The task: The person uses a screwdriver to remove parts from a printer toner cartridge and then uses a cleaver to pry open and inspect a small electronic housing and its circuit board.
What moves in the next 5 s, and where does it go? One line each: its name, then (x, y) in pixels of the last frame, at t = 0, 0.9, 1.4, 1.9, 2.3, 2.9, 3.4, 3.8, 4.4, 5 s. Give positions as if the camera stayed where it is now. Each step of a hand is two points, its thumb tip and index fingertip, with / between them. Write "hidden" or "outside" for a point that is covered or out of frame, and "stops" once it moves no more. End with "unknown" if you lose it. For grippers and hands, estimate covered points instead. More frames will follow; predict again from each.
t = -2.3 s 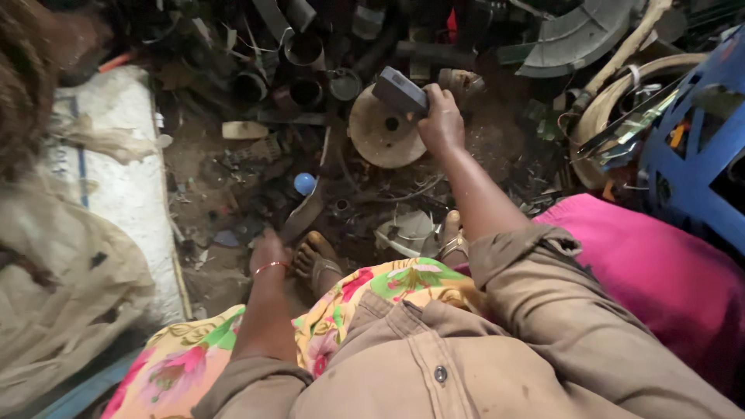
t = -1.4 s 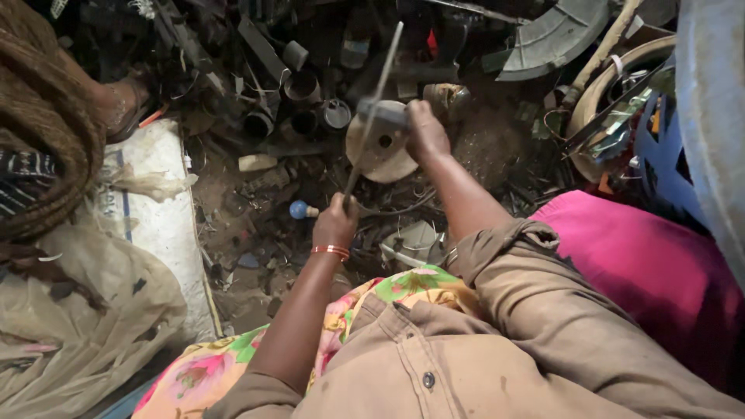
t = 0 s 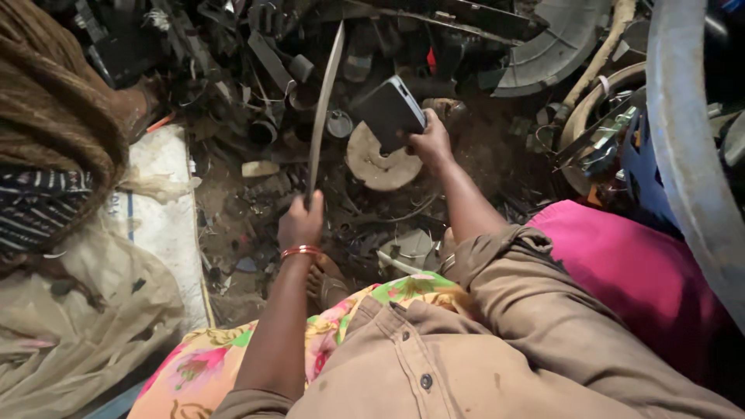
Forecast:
long metal cleaver: (322, 111) (317, 164) (319, 166) (319, 165) (308, 123) (312, 96) (331, 100) (370, 89) (354, 85) (320, 86)
black electronic housing with green circuit board: (390, 113) (385, 146) (380, 151) (368, 144) (382, 117) (378, 115) (385, 110) (385, 116) (377, 120) (378, 119)
left hand: (319, 188)/(307, 192) (321, 220)/(315, 229) (325, 223)/(318, 231) (326, 222)/(317, 227) (328, 201)/(323, 214) (339, 181)/(335, 179) (339, 188)/(332, 192) (355, 182)/(346, 185) (346, 179)/(339, 182) (342, 165)/(339, 172)
right hand: (400, 135)/(414, 122) (395, 161)/(406, 127) (382, 169)/(416, 120) (381, 161)/(385, 124) (403, 137)/(403, 116) (405, 138)/(400, 115) (406, 138)/(403, 114) (404, 142)/(406, 118) (397, 141)/(400, 118) (398, 144)/(403, 120)

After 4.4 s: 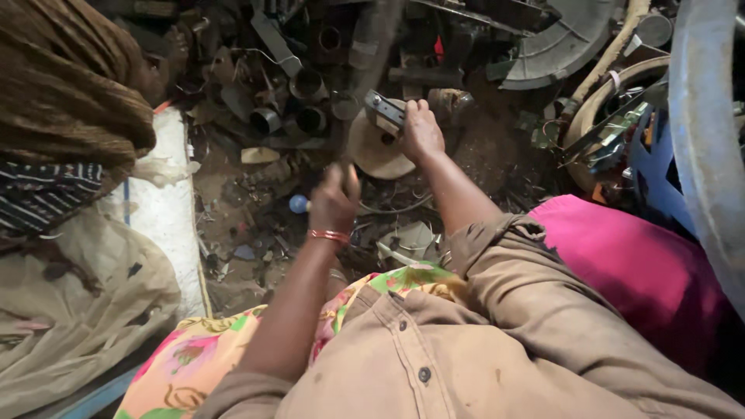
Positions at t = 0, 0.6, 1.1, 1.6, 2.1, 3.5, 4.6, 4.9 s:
long metal cleaver: (365, 72) (332, 71) (162, 76) (331, 89) (326, 177) hidden hidden hidden
black electronic housing with green circuit board: (385, 111) (386, 109) (385, 114) (392, 110) (358, 126) (368, 140) (367, 166) (372, 183)
dark grey plastic housing cover: hidden hidden hidden hidden (354, 114) (344, 136) (355, 119) (374, 145)
left hand: (352, 167)/(344, 171) (350, 153)/(346, 160) (317, 136)/(322, 133) (333, 179)/(325, 184) (320, 213)/(303, 218) (393, 204)/(343, 113) (341, 139)/(334, 122) (355, 165)/(342, 121)
right hand: (404, 133)/(408, 109) (404, 136)/(411, 112) (402, 136)/(409, 114) (400, 137)/(414, 115) (381, 135)/(381, 104) (361, 137)/(349, 105) (376, 195)/(373, 123) (354, 212)/(368, 160)

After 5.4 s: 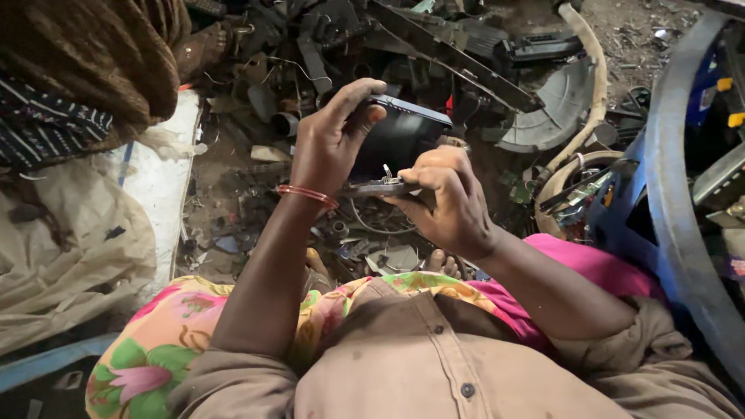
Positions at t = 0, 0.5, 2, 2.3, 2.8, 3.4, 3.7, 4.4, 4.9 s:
black electronic housing with green circuit board: (384, 189) (380, 177) (533, 204) (619, 119) (566, 152) (520, 170) (528, 136) (482, 126) (473, 137)
dark grey plastic housing cover: (402, 128) (404, 120) (499, 235) (493, 195) (393, 103) outside hidden hidden hidden
left hand: (381, 117)/(380, 85) (379, 115)/(383, 78) (488, 256)/(481, 189) (470, 249)/(441, 214) (396, 119)/(374, 86) outside (508, 133)/(520, 87) (439, 138)/(430, 85) (443, 158)/(429, 93)
right hand: (387, 198)/(412, 174) (396, 185)/(415, 161) (602, 84)/(540, 157) (671, 36)/(597, 100) (657, 43)/(591, 95) (571, 57)/(539, 61) (605, 50)/(560, 72) (539, 69)/(496, 46) (539, 87)/(501, 68)

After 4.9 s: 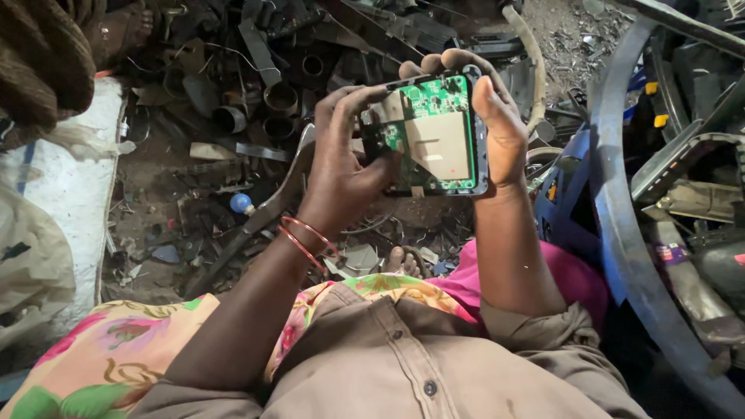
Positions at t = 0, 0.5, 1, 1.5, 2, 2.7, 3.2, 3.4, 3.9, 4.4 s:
black electronic housing with green circuit board: (426, 136) (402, 141) (402, 144) (400, 142) (378, 142) (378, 133) (393, 147) (390, 146) (391, 148) (411, 121)
left hand: (396, 157)/(380, 90) (433, 170)/(375, 102) (429, 172)/(376, 104) (416, 171)/(368, 104) (365, 116)/(339, 92) (339, 100)/(327, 83) (389, 133)/(381, 109) (387, 135)/(380, 116) (389, 147)/(383, 123) (305, 75)/(298, 57)
right hand: (488, 87)/(452, 66) (425, 99)/(411, 77) (422, 102)/(408, 80) (419, 102)/(405, 75) (417, 98)/(416, 69) (436, 82)/(424, 85) (402, 103)/(403, 108) (396, 104)/(399, 107) (396, 100)/(399, 103) (471, 67)/(460, 73)

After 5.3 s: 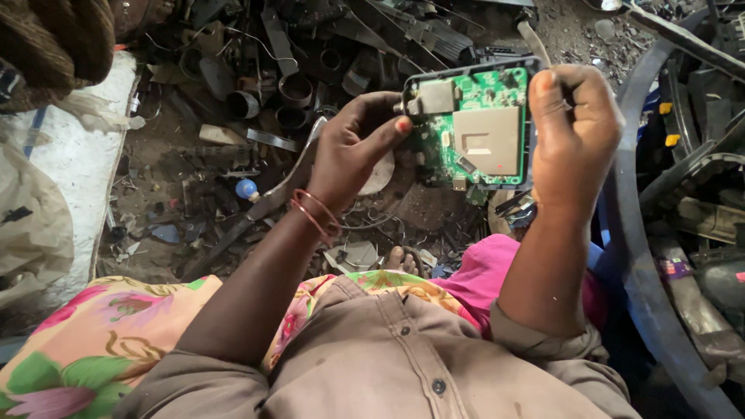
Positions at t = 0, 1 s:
left hand: (404, 125)/(399, 102) (387, 112)/(386, 98)

